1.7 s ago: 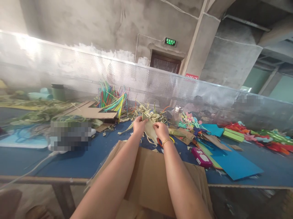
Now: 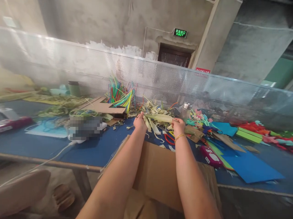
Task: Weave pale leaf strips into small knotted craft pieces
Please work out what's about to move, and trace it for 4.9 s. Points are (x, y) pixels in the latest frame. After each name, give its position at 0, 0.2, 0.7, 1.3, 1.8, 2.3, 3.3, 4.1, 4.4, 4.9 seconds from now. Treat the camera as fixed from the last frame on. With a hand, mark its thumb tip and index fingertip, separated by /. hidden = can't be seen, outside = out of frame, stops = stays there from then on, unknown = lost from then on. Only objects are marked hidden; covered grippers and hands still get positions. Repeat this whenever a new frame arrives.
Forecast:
pale green corn husk leaf: (159, 118) (161, 118) (162, 118) (169, 109) (145, 112) (149, 107) (165, 115) (165, 116) (162, 115) (147, 113)
red and yellow handled scissors: (169, 138) (169, 138) (169, 138) (169, 138) (169, 138) (170, 137) (190, 106) (190, 108) (186, 108) (163, 119)
left hand: (143, 112)/(141, 116) (144, 113)/(142, 116) (144, 112)/(143, 116) (147, 109)/(147, 112) (150, 115)/(150, 115) (152, 114)/(152, 114) (163, 120)/(167, 121) (164, 122)/(165, 123) (161, 121)/(162, 120) (152, 114)/(150, 112)
right hand: (172, 119)/(174, 119) (174, 119)/(176, 120) (176, 119)/(176, 120) (174, 118)/(176, 119) (166, 131)/(167, 128) (172, 141)/(170, 131) (187, 111)/(185, 109) (185, 112)/(185, 113) (182, 109)/(185, 111) (158, 118)/(163, 116)

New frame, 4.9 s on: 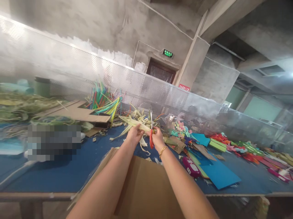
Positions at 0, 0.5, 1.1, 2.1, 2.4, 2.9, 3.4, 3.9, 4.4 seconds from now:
pale green corn husk leaf: (136, 124) (142, 123) (144, 124) (146, 122) (143, 123) (146, 125) (145, 127) (142, 128) (124, 125)
red and yellow handled scissors: (152, 131) (158, 130) (159, 129) (161, 132) (159, 132) (161, 131) (161, 128) (162, 128) (152, 136)
left hand: (141, 125)/(139, 124) (151, 130)/(148, 125) (153, 129)/(149, 131) (148, 125)/(147, 127) (153, 129)/(148, 129) (153, 133)/(150, 130) (147, 126)/(146, 131) (152, 127)/(150, 130) (132, 118)/(131, 121)
right hand: (147, 130)/(152, 128) (153, 128)/(156, 126) (154, 128)/(158, 126) (156, 129)/(159, 128) (154, 129)/(157, 127) (156, 128)/(160, 127) (155, 129)/(161, 125) (155, 128)/(160, 125) (146, 134)/(146, 134)

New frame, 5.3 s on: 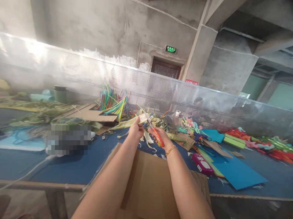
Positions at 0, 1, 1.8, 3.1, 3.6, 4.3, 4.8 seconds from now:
pale green corn husk leaf: (132, 122) (133, 123) (141, 121) (157, 124) (158, 124) (159, 123) (161, 122)
red and yellow handled scissors: (155, 131) (154, 131) (154, 139) (156, 145) stops
left hand: (139, 117)/(138, 120) (142, 119)/(140, 121) (152, 125)/(148, 122) (157, 130)/(153, 129) (158, 130)/(153, 131) stops
right hand: (148, 129)/(150, 132) (148, 129)/(151, 131) (152, 141)/(153, 133) (157, 127)/(157, 128) stops

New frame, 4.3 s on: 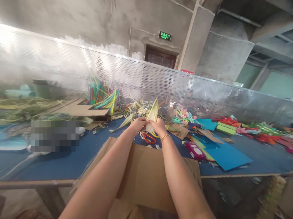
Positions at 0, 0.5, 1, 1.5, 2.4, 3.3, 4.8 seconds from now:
pale green corn husk leaf: (152, 114) (154, 113) (155, 114) (163, 116) (150, 114) (150, 116) (148, 115)
left hand: (153, 121)/(148, 123) (152, 120)/(148, 121) (151, 115)/(150, 121) (126, 102)/(132, 103) (150, 119)/(146, 121) (151, 122)/(147, 124) (150, 118)/(145, 120)
right hand: (150, 121)/(150, 122) (150, 120)/(151, 120) (155, 121)/(155, 122) (159, 122)/(159, 122) (150, 120)/(150, 120) (149, 123)/(150, 124) (147, 121)/(149, 120)

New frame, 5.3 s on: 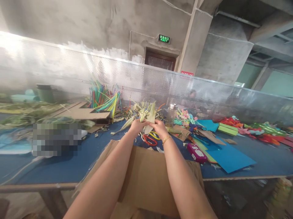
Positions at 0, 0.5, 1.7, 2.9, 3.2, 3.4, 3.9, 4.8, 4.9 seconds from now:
pale green corn husk leaf: (149, 117) (147, 119) (146, 118) (134, 115) (140, 118) (142, 112) (140, 110) (141, 128) (142, 129)
left hand: (151, 123)/(146, 124) (152, 124)/(148, 125) (150, 121)/(146, 123) (137, 113)/(136, 112) (138, 112)/(136, 113) (148, 113)/(147, 116) (146, 116)/(147, 117) (127, 118)/(126, 119) (122, 118)/(122, 119)
right hand: (148, 123)/(149, 123) (150, 124)/(151, 126) (147, 124)/(150, 123) (158, 123)/(160, 122) (157, 118)/(151, 119) (156, 116)/(147, 116) (144, 122)/(141, 123) (145, 132)/(147, 136) (148, 132)/(151, 135)

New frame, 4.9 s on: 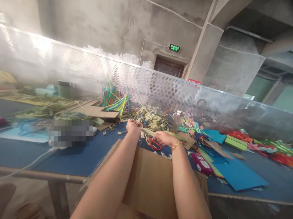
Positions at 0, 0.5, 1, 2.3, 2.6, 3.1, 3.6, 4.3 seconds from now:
pale green corn husk leaf: (148, 132) (153, 117) (150, 120) (153, 119) (152, 118) (154, 118) (156, 119) (153, 118)
left hand: (130, 119)/(130, 121) (159, 125)/(158, 126) (155, 124)/(157, 125) (158, 125)/(154, 126) (157, 124)/(153, 126) (157, 126)/(156, 127) (158, 127)/(156, 128) (156, 129)/(153, 128)
right hand: (154, 136)/(156, 140) (156, 126)/(155, 130) (156, 125)/(154, 130) (156, 126)/(156, 127) (159, 124)/(159, 124) (157, 126)/(159, 126) (157, 126)/(159, 127) (154, 127)/(154, 126)

